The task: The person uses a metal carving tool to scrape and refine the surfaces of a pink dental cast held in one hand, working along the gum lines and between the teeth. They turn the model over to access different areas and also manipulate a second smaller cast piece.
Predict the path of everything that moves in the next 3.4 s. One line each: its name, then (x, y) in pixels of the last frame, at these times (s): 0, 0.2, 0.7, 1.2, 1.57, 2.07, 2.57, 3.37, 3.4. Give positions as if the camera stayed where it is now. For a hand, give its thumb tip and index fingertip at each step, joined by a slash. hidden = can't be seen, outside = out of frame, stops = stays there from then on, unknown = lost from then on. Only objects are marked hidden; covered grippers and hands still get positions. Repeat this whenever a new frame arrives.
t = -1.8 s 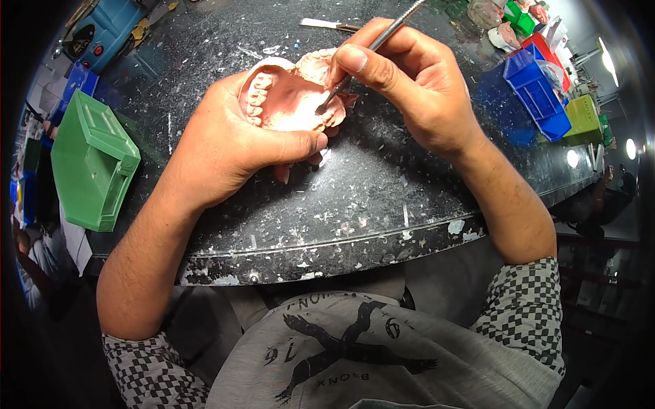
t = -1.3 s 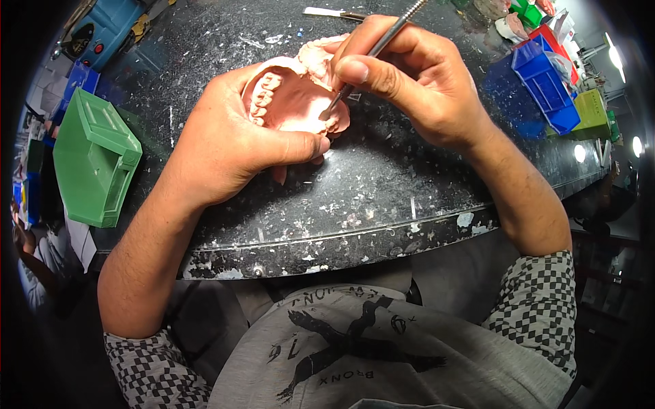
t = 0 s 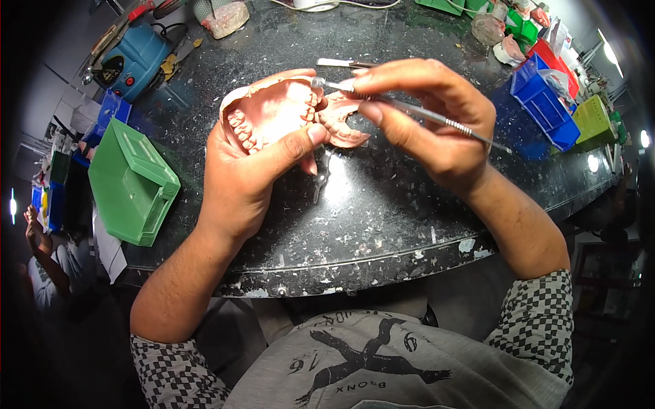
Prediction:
large pink upper dental cast: (270, 115) (267, 124) (264, 124) (262, 125) (260, 127) (265, 128) (271, 132) (260, 130) (261, 130)
double-ended metal carving tool: (411, 108) (413, 144) (402, 157) (402, 162) (400, 164) (401, 165) (402, 179) (404, 166) (405, 166)
left hand: (319, 124)/(311, 78) (319, 134)/(318, 78) (307, 129)/(314, 86) (306, 132)/(309, 81) (302, 129)/(306, 81) (305, 133)/(309, 87) (307, 135)/(308, 88) (314, 135)/(302, 74) (313, 136)/(302, 74)
right hand: (377, 111)/(366, 88) (367, 140)/(369, 118) (357, 148)/(354, 132) (355, 150)/(354, 134) (354, 150)/(353, 136) (350, 156)/(350, 142) (341, 163)/(348, 150) (353, 156)/(354, 133) (354, 156)/(355, 133)

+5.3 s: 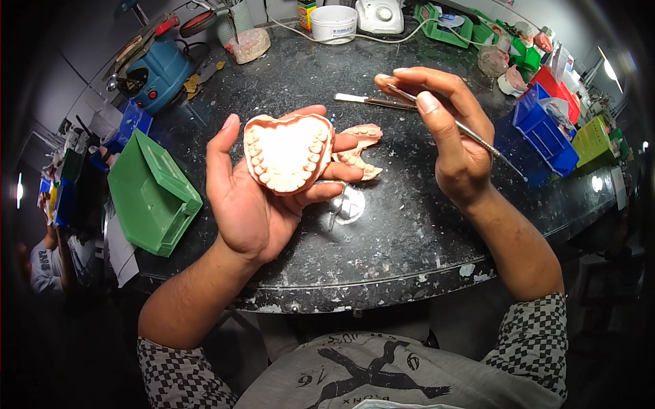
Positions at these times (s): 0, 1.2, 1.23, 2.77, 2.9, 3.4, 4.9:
large pink upper dental cast: (289, 152) (299, 206) (300, 207) (306, 207) (307, 207) (315, 184) (339, 213)
double-ended metal carving tool: (460, 126) (424, 119) (424, 119) (417, 117) (413, 118) (412, 154) (420, 159)
left hand: (232, 111)/(323, 106) (256, 113)/(342, 209) (256, 113)/(342, 215) (246, 111)/(346, 210) (250, 114)/(346, 207) (281, 116)/(351, 152) (321, 155)/(357, 179)
right hand: (426, 98)/(405, 76) (402, 103)/(386, 106) (404, 101)/(387, 106) (392, 115)/(388, 93) (395, 122)/(388, 100) (394, 163)/(385, 136) (402, 166)/(385, 154)

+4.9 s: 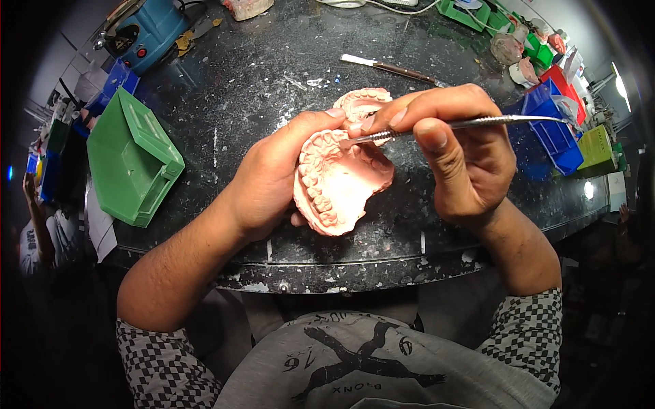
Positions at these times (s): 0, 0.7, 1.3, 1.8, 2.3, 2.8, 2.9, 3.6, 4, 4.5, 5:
double-ended metal carving tool: (450, 125) (447, 126) (438, 122) (434, 117) (440, 127) (440, 125) (440, 129) (434, 128) (434, 128) (429, 118) (426, 113)
right hand: (431, 130)/(409, 116) (416, 134)/(396, 118) (400, 135)/(383, 119) (398, 129)/(380, 118) (402, 142)/(386, 120) (404, 143)/(389, 116) (404, 144)/(388, 120) (412, 138)/(385, 122) (399, 144)/(385, 119) (402, 127)/(377, 116) (410, 119)/(378, 114)

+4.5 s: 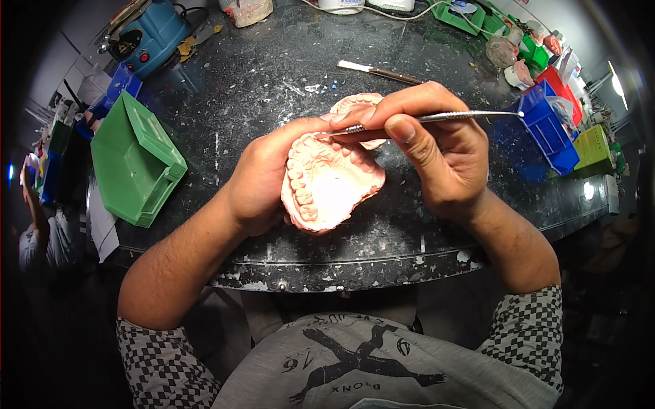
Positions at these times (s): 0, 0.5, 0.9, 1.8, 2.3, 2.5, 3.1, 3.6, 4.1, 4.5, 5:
large pink upper dental cast: (330, 180) (328, 183) (322, 181) (321, 193) (321, 193) (318, 190) (316, 185) (319, 183) stops
double-ended metal carving tool: (420, 120) (417, 115) (401, 100) (401, 138) (399, 145) (397, 152) (396, 184) (403, 172) (399, 173) (399, 169) (401, 162)
left hand: (315, 110)/(362, 134) (313, 116)/(360, 135) (311, 113)/(358, 133) (315, 104)/(357, 142) (317, 113)/(357, 152) (315, 113)/(355, 146) (317, 117)/(358, 142) stops
right hand: (394, 129)/(370, 119) (401, 121)/(372, 117) (409, 95)/(373, 99) (389, 154)/(372, 132) (376, 163)/(363, 144) (373, 172)/(357, 155) (356, 201)/(345, 175) (364, 186)/(354, 162) (360, 190)/(348, 163) (364, 187)/(351, 160) (367, 180)/(353, 158)

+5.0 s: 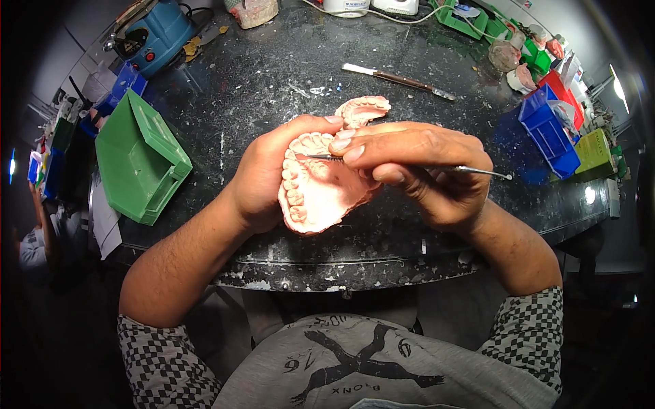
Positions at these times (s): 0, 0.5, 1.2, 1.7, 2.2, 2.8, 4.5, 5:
large pink upper dental cast: (325, 182) (325, 181) (327, 177) (327, 176) (322, 147) (316, 77) (319, 81) (325, 87)
double-ended metal carving tool: (405, 164) (404, 163) (415, 150) (406, 141) (424, 76) (431, 77) (457, 116) (460, 120)
left hand: (320, 111)/(363, 141) (319, 114)/(360, 139) (319, 107)/(364, 136) (318, 102)/(363, 132) (299, 87)/(370, 125) (283, 75)/(319, 60) (345, 120)/(311, 41) (350, 123)/(319, 46)
right hand: (372, 181)/(359, 159) (376, 179)/(360, 160) (392, 162)/(377, 142) (395, 154)/(373, 141) (448, 66)/(404, 66) (442, 74)/(414, 56) (437, 124)/(428, 96) (433, 127)/(426, 101)

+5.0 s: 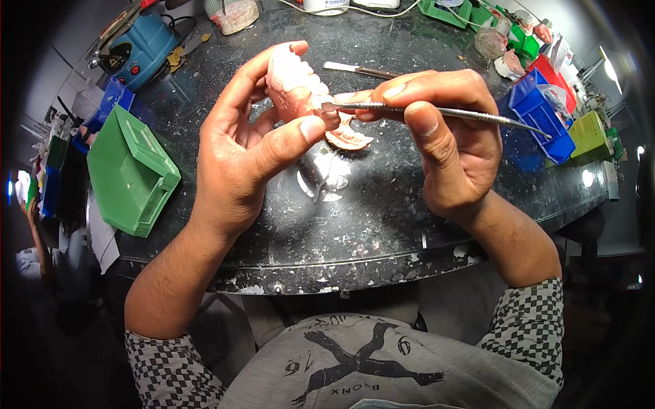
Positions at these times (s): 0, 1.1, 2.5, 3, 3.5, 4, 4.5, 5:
double-ended metal carving tool: (438, 110) (433, 102) (431, 95) (432, 98) (433, 97) (433, 92) (431, 97) (432, 98)
right hand: (410, 120)/(400, 94) (406, 111)/(392, 85) (412, 103)/(397, 81) (410, 106)/(392, 83) (416, 103)/(399, 82) (428, 95)/(399, 81) (414, 101)/(396, 86) (410, 102)/(394, 87)

